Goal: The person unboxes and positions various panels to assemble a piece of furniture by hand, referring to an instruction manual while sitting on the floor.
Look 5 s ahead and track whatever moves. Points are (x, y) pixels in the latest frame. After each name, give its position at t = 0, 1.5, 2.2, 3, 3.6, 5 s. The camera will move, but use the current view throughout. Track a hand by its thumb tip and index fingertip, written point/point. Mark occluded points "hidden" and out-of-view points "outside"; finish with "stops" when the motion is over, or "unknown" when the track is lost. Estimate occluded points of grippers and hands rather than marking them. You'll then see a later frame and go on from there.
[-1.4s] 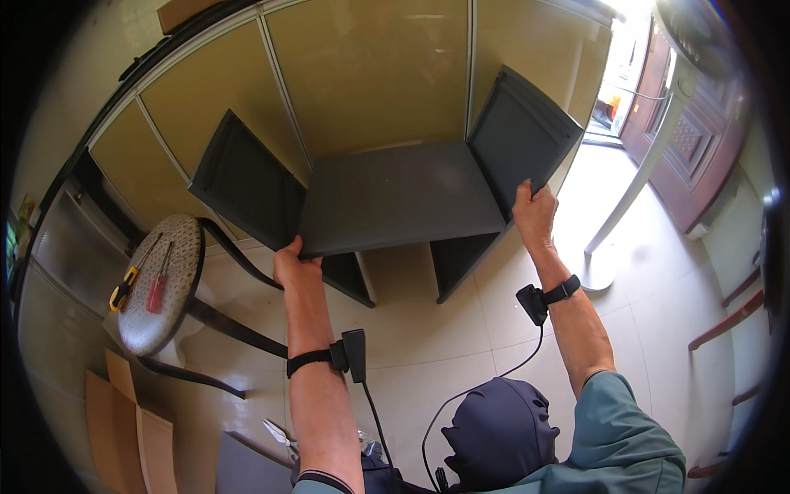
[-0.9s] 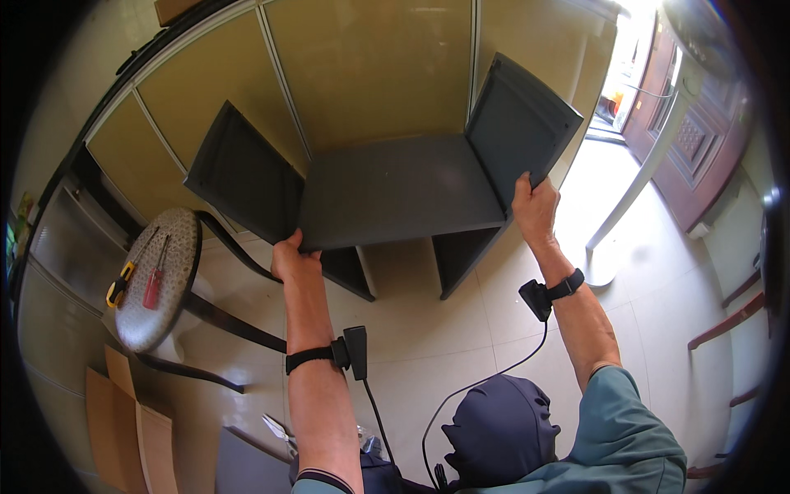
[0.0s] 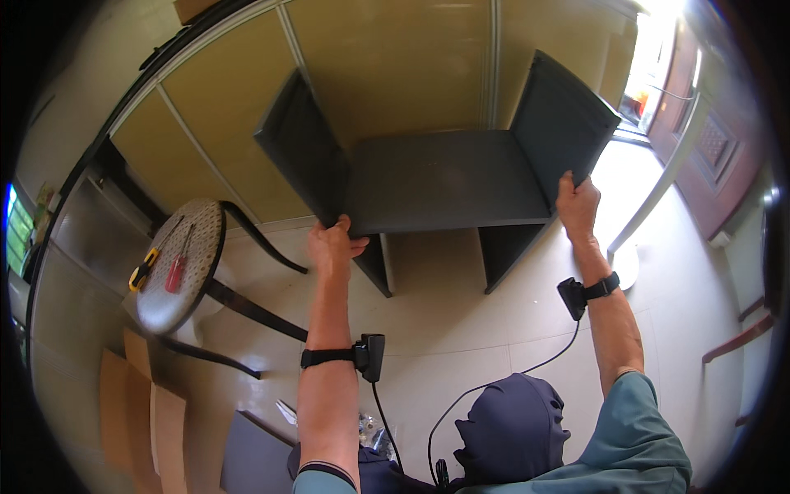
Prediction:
dark gray side panel: (322, 183) (343, 178) (352, 178) (353, 175) (374, 182) (362, 172)
dark gray side panel: (547, 156) (549, 160) (555, 158) (555, 158) (573, 170) (560, 158)
dark gray shelf panel: (441, 178) (452, 181) (458, 182) (455, 179) (475, 188) (467, 179)
left hand: (345, 214)/(342, 220) (356, 213)/(355, 217) (365, 211)/(363, 221) (371, 202)/(366, 214) (392, 211)/(384, 211) (381, 200)/(374, 198)
right hand: (567, 171)/(567, 182) (564, 174)/(567, 180) (567, 171)/(565, 183) (572, 174)/(570, 186) (586, 186)/(581, 198) (575, 178)/(573, 185)

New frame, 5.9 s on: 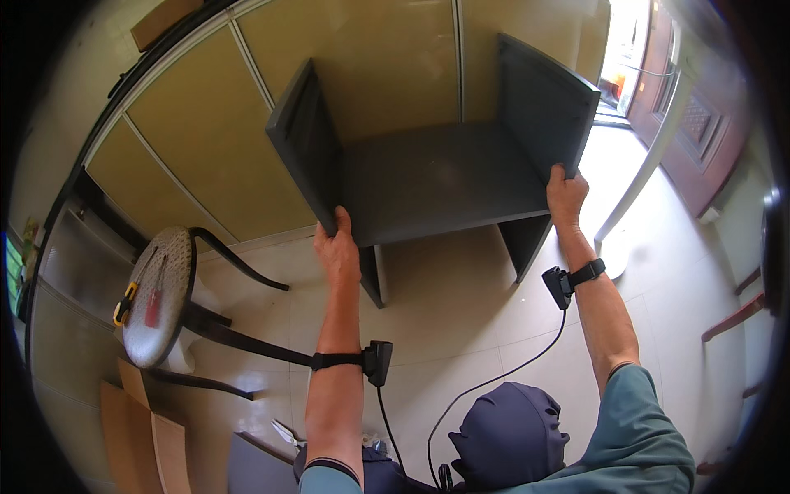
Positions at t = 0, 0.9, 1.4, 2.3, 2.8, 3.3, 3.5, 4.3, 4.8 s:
left hand: (339, 207)/(342, 212) (355, 225)/(338, 217) (374, 233)/(354, 215) (372, 230)/(358, 221) stops
right hand: (556, 165)/(556, 172) (555, 168)/(553, 177) (563, 172)/(562, 182) (549, 187)/(549, 202) (551, 189)/(553, 200) stops

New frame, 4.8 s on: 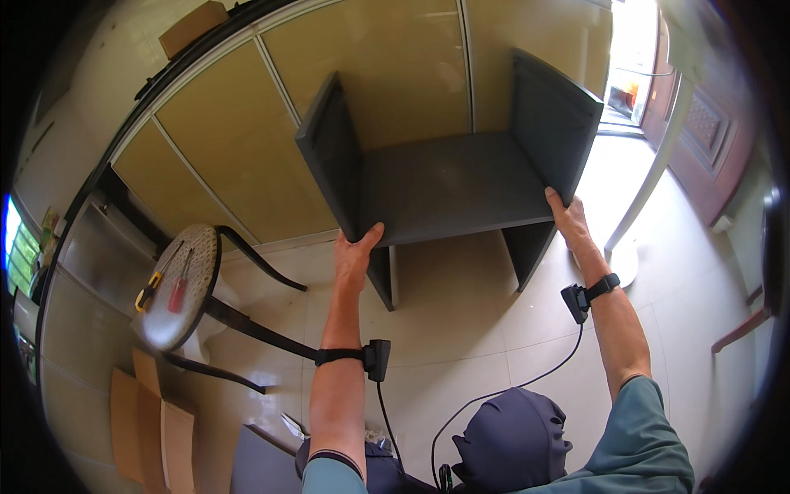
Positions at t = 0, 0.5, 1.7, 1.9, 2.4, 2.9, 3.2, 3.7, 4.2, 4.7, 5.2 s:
dark gray side panel: (343, 188) (336, 190) (351, 189) (352, 186) (359, 181) (376, 171) (387, 167) (387, 167) (393, 161) stops
dark gray side panel: (544, 153) (545, 158) (548, 158) (550, 158) (553, 159) (563, 158) (562, 158) (563, 169) (564, 156) stops
dark gray shelf panel: (449, 186) (441, 190) (466, 187) (470, 187) (475, 187) (493, 180) (502, 178) (498, 187) (504, 179) stops
left hand: (380, 226)/(369, 218) (365, 224)/(354, 216) (374, 218)/(369, 211) (373, 218)/(369, 211) (379, 216)/(372, 204) (386, 210)/(377, 201) (395, 207)/(387, 196) (395, 208)/(382, 196) (402, 206)/(390, 193) stops
right hand: (548, 188)/(553, 201) (547, 198)/(552, 207) (561, 230)/(550, 197) (556, 230)/(553, 197) (550, 212)/(554, 195) (557, 210)/(566, 185) (564, 210)/(574, 184) (560, 209)/(574, 184) (566, 204)/(579, 181) (564, 200)/(574, 183) (565, 199)/(573, 184)

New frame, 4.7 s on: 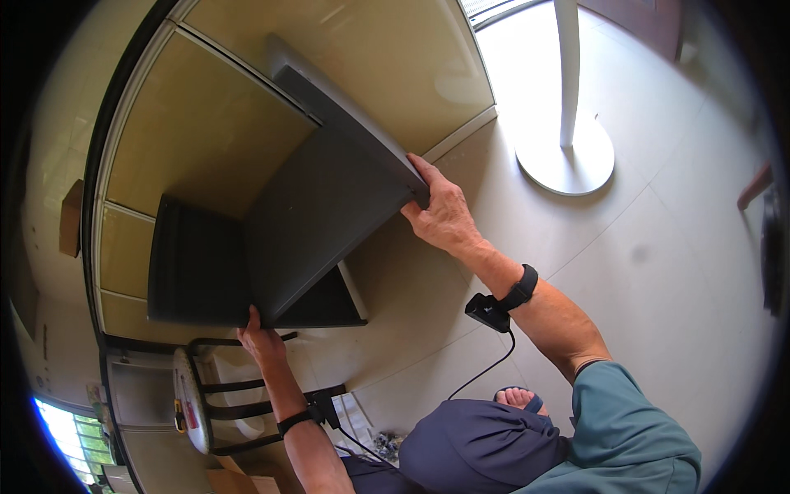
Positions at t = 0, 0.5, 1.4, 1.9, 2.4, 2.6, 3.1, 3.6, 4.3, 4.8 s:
dark gray side panel: (222, 272) (223, 273) (223, 277) (220, 278) (215, 286) (211, 294) (209, 307) (210, 310) (218, 326) (216, 334)
dark gray side panel: (368, 138) (373, 138) (370, 132) (367, 134) (365, 136) (368, 135) (359, 150) (353, 156) (331, 177) (324, 184)
dark gray shelf panel: (320, 216) (321, 214) (318, 214) (315, 215) (306, 226) (290, 240) (279, 254) (279, 261) (268, 283) (262, 295)
left hand: (250, 306)/(243, 295) (252, 307)/(245, 297) (251, 308)/(244, 299) (250, 310)/(242, 300) (247, 316)/(240, 311) (224, 326)/(231, 310) (213, 344)/(221, 314) (216, 343)/(227, 317) (264, 352)/(242, 335) (258, 361)/(239, 342)
right hand: (402, 202)/(414, 159) (402, 200)/(414, 161) (401, 196)/(415, 160) (399, 198)/(412, 162) (395, 205)/(403, 170) (395, 208)/(405, 180) (387, 221)/(395, 198) (389, 238)/(391, 207) (380, 260)/(386, 236) (371, 268)/(384, 239)

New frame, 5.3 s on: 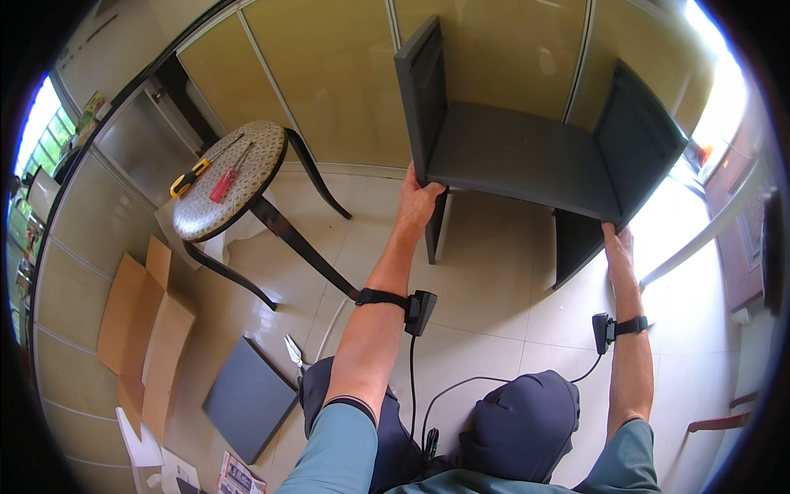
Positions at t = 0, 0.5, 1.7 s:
dark gray side panel: (428, 131) (430, 130) (440, 117)
dark gray shelf panel: (521, 154) (522, 153) (551, 153)
left hand: (441, 184)/(437, 162) (443, 183)/(434, 156) (458, 173)/(450, 153)

